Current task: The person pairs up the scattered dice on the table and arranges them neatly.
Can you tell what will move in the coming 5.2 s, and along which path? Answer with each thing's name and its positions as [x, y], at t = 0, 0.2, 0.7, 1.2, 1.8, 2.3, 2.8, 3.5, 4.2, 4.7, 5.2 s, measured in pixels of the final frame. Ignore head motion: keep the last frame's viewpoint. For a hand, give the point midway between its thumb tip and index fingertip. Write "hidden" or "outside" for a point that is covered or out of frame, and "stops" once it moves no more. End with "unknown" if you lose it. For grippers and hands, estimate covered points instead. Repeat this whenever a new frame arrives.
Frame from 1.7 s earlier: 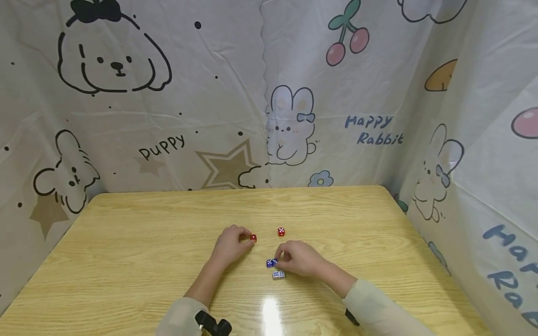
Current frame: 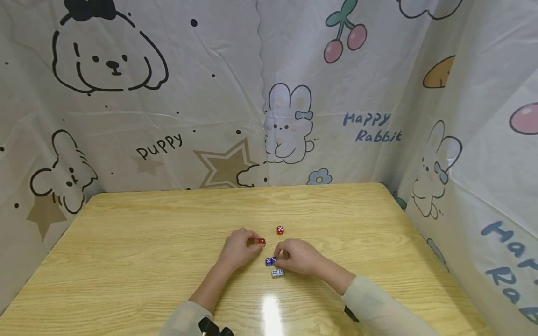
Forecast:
right hand: [275, 258] [275, 258] [275, 259] [274, 258] [275, 259] [274, 258] [279, 251] [288, 241] [288, 233] [284, 229] [283, 228]

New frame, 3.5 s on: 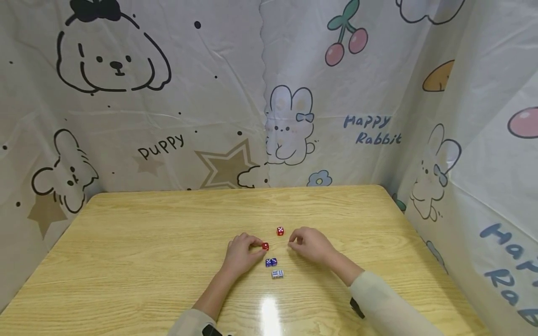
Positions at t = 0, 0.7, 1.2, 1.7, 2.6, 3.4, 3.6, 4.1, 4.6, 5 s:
right hand: [288, 242] [288, 234] [284, 230] [283, 229] [280, 230] [280, 233] [281, 233] [281, 235] stops

